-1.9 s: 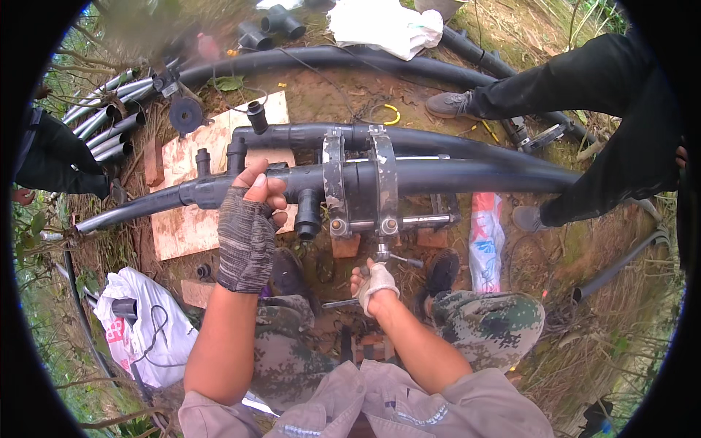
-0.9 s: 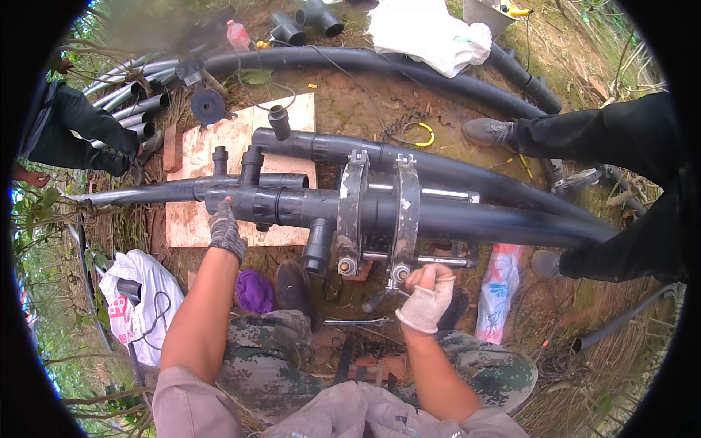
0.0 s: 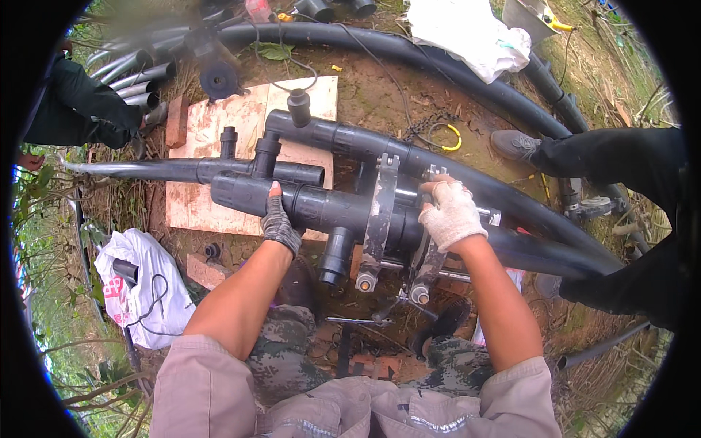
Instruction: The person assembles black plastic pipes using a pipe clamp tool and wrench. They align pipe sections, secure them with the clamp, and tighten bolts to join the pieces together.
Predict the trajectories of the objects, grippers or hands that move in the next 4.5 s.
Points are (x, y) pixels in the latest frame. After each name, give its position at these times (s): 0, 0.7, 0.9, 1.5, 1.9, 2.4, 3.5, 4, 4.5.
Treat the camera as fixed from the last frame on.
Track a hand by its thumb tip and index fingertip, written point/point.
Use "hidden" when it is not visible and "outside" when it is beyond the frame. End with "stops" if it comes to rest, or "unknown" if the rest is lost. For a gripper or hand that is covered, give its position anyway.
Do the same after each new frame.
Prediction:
black pipe fitting with side branches: (294, 204) (296, 201) (295, 197) (294, 191) (295, 193) (295, 195) (296, 190) (297, 187) (288, 256)
long black plastic pipe: (526, 253) (531, 255) (546, 257) stops
left hand: (275, 183)/(285, 192) (272, 178)/(287, 185) (274, 176)/(283, 187) (277, 173)/(286, 185) (281, 174)/(288, 187) (274, 174)/(283, 182) (280, 172)/(286, 184) (279, 178)/(282, 195) (266, 282)/(233, 218)
right hand: (427, 208)/(429, 188) (461, 211)/(474, 197) (451, 290)/(458, 284) (407, 304)/(418, 300) (409, 303)/(421, 301) (411, 302)/(428, 299) (408, 298)/(423, 294) (426, 294)/(439, 292) (366, 318)/(373, 312)

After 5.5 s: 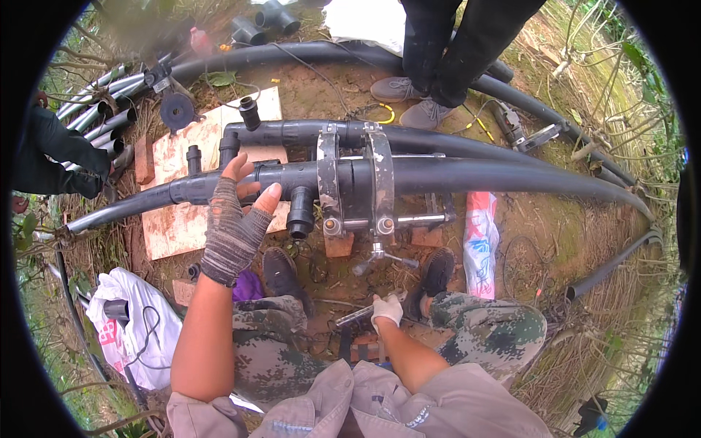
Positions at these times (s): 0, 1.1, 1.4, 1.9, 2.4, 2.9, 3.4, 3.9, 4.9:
silver adjustable wrench: (367, 313) (453, 218) (448, 204) (449, 211) (452, 217) (427, 277) (424, 264) (424, 260) (426, 265)
black pipe fitting with side branches: (276, 182) (254, 191) (255, 193) (253, 191) (255, 191) (247, 189) (261, 185) (260, 189) (244, 194)
left hand: (278, 190)/(245, 157) (186, 179)/(192, 192) (181, 174)/(195, 183) (183, 174)/(195, 184) (182, 173)/(196, 182) (179, 176)/(197, 176) (187, 168)/(198, 177) (183, 172)/(195, 183) (180, 178)/(197, 183)
right hand: (376, 299)/(384, 299) (452, 236)/(459, 202) (453, 237)/(461, 201) (448, 240)/(457, 211) (450, 237)/(460, 218) (424, 293)/(425, 276) (433, 279)/(438, 263) (433, 276)/(435, 260) (427, 285)/(430, 271)

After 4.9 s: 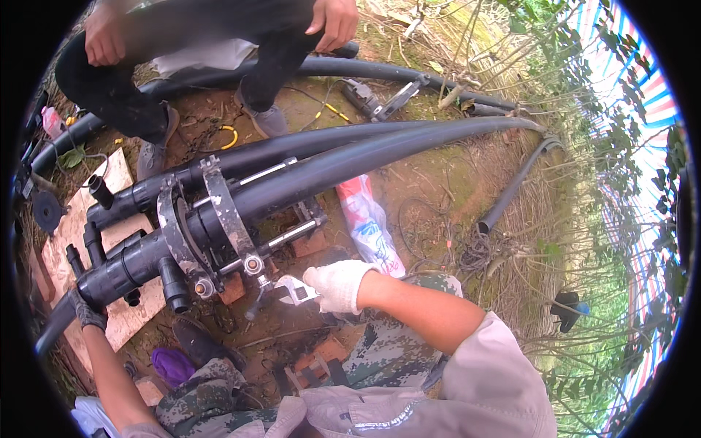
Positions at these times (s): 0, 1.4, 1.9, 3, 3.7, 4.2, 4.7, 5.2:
black pipe fitting with side branches: (129, 270) (128, 266) (142, 261) (138, 263) (135, 265) (127, 269) stops

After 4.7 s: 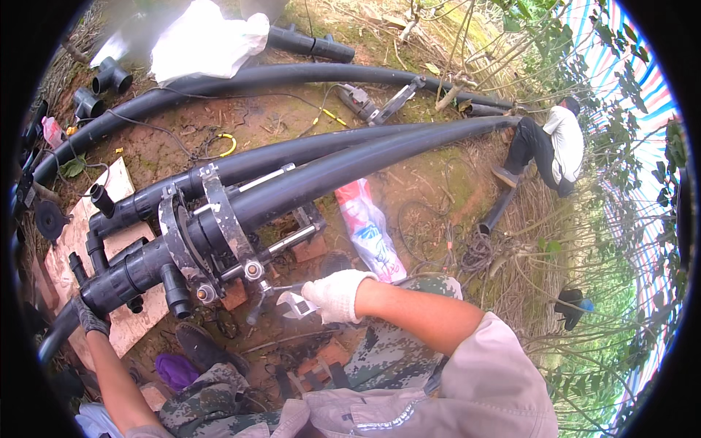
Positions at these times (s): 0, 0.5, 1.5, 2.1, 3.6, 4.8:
silver adjustable wrench: (309, 307) (312, 307) (316, 303) (332, 299) (331, 304) (313, 291)
black pipe fitting with side branches: (128, 276) (131, 275) (132, 278) (143, 273) (145, 272) (148, 288)
metal double-ring pipe clamp: (205, 238) (205, 238) (205, 238) (205, 238) (205, 238) (231, 241)
left hand: (74, 288)/(89, 292) (75, 288)/(90, 291) (75, 291)/(89, 289) (80, 286)/(93, 296) (82, 282)/(92, 292) (86, 298)/(92, 301)
right hand: (326, 314)/(321, 299) (327, 313)/(322, 299) (327, 312)/(324, 299) (328, 312)/(327, 297) (333, 286)/(335, 272) (322, 218)/(328, 212)

